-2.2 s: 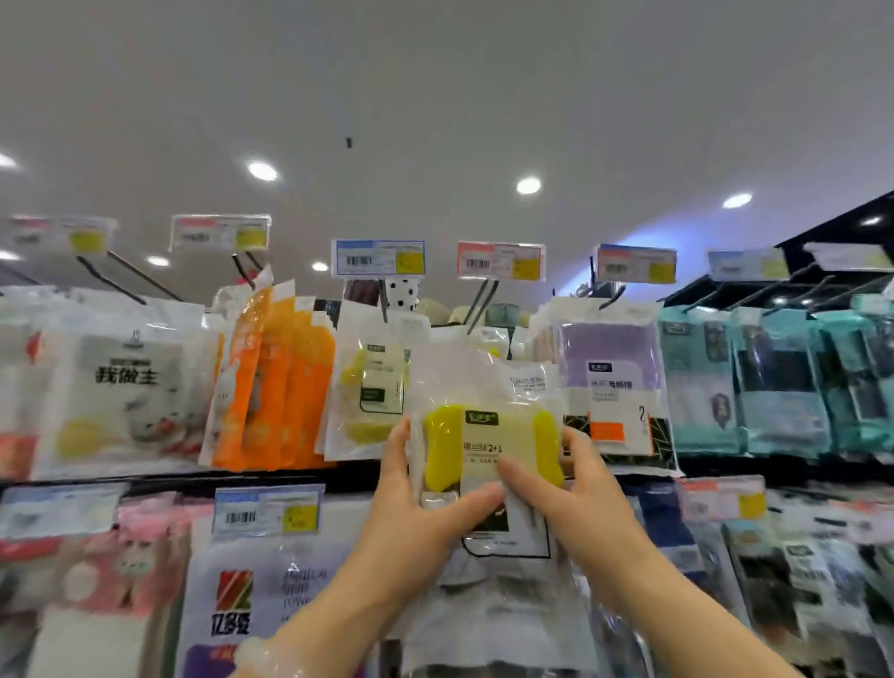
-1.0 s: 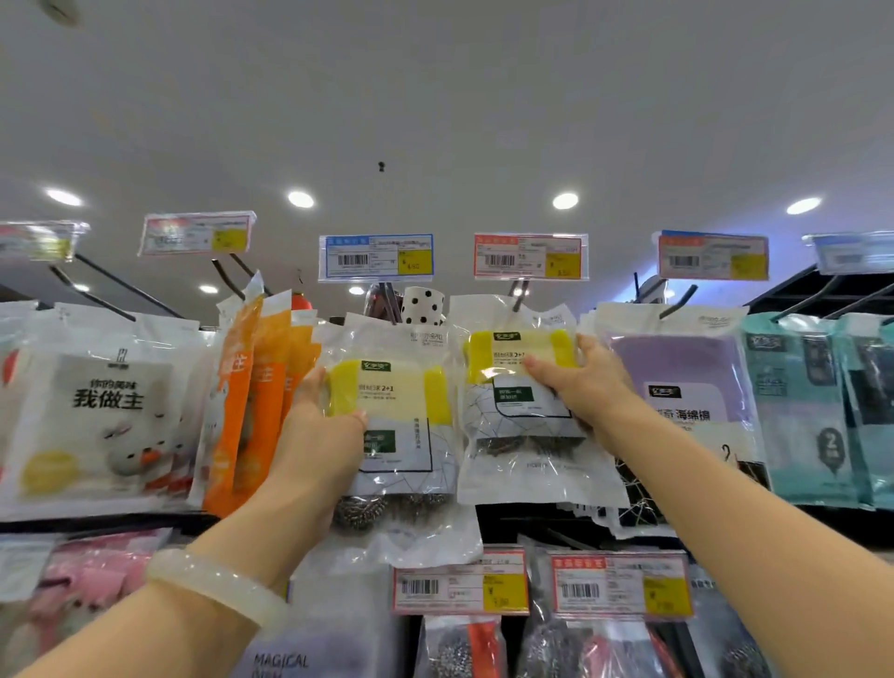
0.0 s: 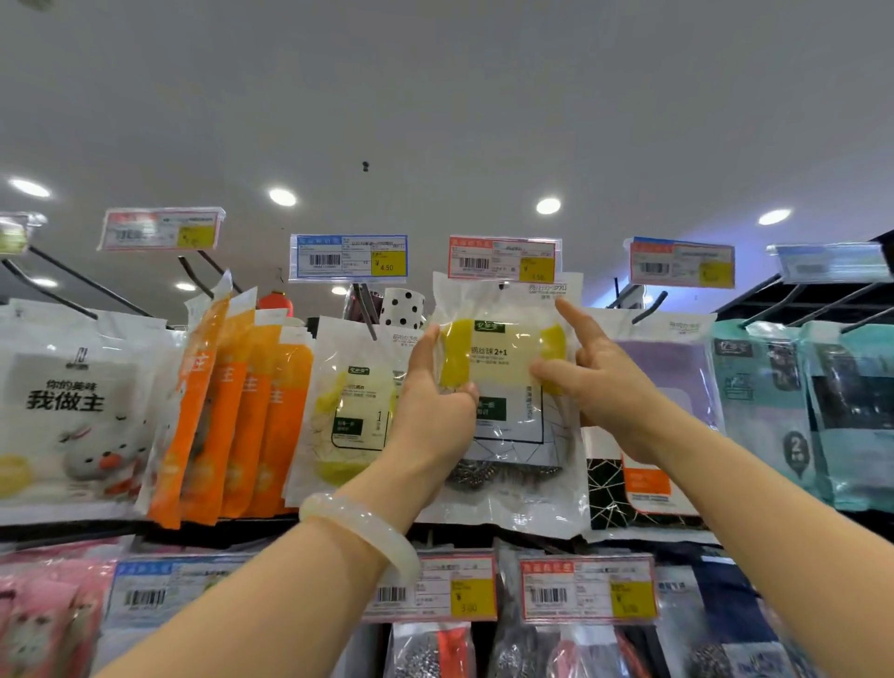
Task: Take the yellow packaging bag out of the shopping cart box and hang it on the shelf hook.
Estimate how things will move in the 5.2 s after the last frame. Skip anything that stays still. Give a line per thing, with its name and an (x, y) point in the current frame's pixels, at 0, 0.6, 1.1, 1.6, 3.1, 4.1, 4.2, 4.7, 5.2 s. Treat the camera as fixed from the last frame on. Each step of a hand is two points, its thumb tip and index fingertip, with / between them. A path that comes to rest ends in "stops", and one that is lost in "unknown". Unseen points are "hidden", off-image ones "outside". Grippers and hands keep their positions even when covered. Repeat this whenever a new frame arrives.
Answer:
yellow and white steel scourer bag: (506, 403) (485, 408) (484, 410) (504, 423) stops
left hand: (467, 388)/(443, 320) (457, 402)/(431, 342) (511, 466)/(477, 377) outside unknown
right hand: (529, 363)/(549, 292) (481, 413)/(488, 364) (510, 452)/(518, 396) outside unknown

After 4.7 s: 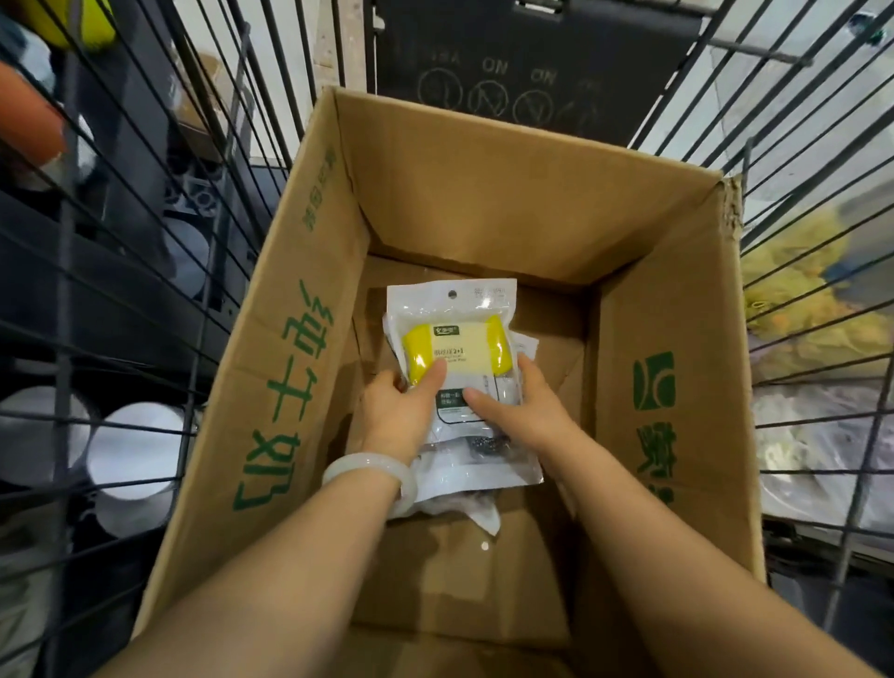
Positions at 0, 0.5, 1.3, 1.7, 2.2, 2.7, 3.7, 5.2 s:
yellow and white steel scourer bag: (461, 384) (453, 371) (547, 394) hidden hidden hidden hidden hidden
left hand: (446, 361)/(429, 374) (467, 371)/(414, 328) (568, 442)/(483, 312) unknown
right hand: (462, 389)/(500, 353) (457, 372)/(480, 318) (564, 397)/(568, 309) unknown

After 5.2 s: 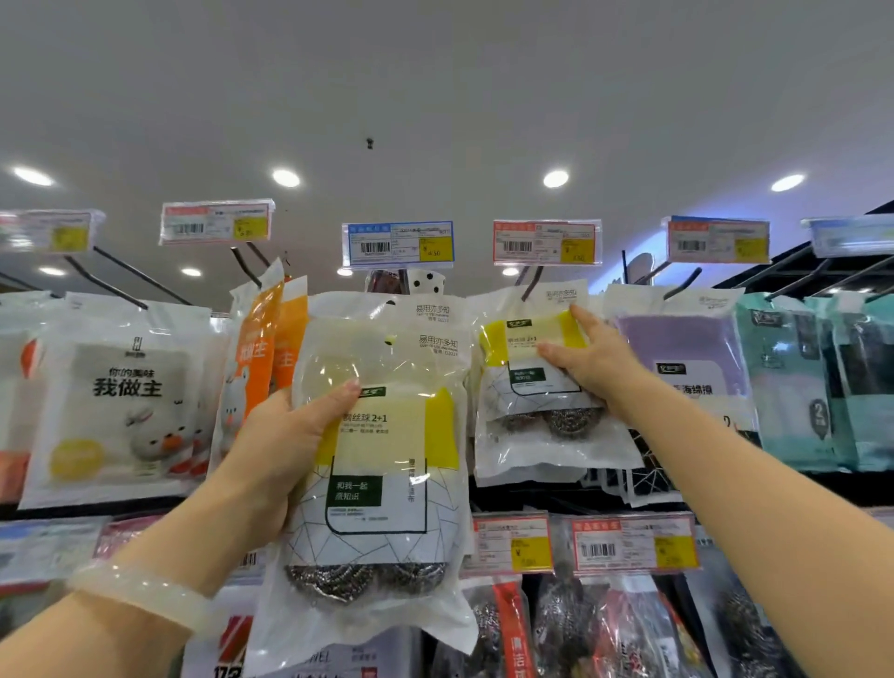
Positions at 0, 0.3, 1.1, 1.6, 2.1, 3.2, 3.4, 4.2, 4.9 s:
yellow and white steel scourer bag: (545, 380) (522, 378) hidden hidden hidden hidden hidden hidden hidden
yellow and white steel scourer bag: (374, 475) (400, 479) (538, 472) (566, 385) (553, 374) (550, 386) hidden hidden hidden
yellow and white steel scourer bag: hidden hidden hidden (414, 452) (418, 454) (448, 458) (519, 439) (540, 372) (540, 384)
left hand: (360, 383)/(364, 384) (385, 389)/(390, 391) (507, 385)/(503, 392) (383, 353)/(383, 348) (386, 360)/(386, 354) (415, 362)/(412, 356) (490, 346)/(441, 326) (532, 352)/(495, 280) (555, 433)/(496, 314)
right hand: (535, 341)/(566, 298) (527, 341)/(542, 335) (571, 420)/(565, 363) (600, 365)/(601, 309) (577, 355)/(575, 304) (529, 340)/(533, 324) (547, 376)/(556, 308) (573, 324)/(586, 276) (524, 393)/(565, 307)

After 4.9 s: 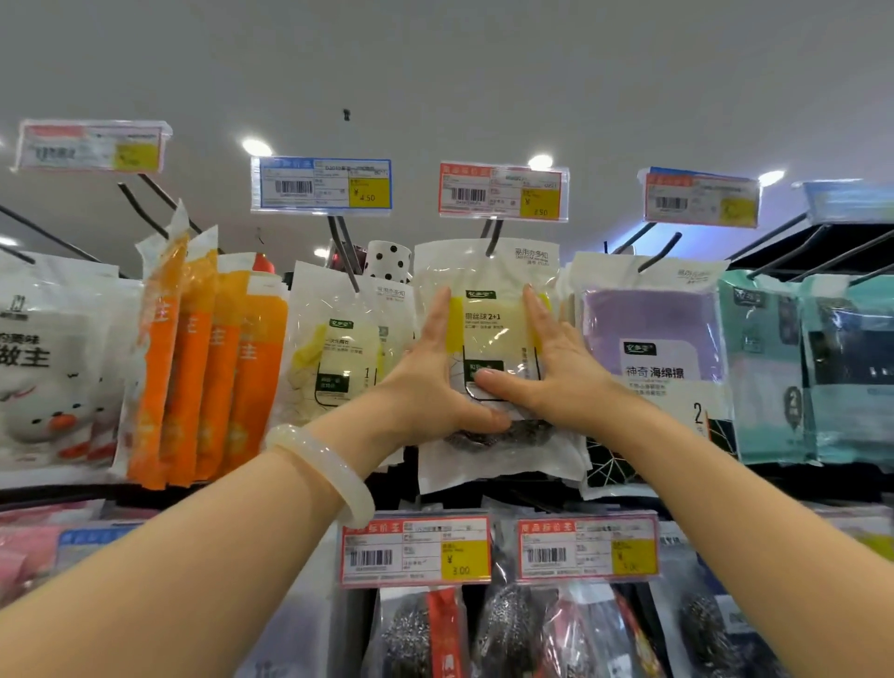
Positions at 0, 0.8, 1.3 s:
left hand: (508, 418)/(447, 280) (529, 432)/(520, 329) (697, 469)/(647, 340)
right hand: (474, 372)/(528, 275) (619, 395)/(655, 357) (694, 403)/(757, 363)

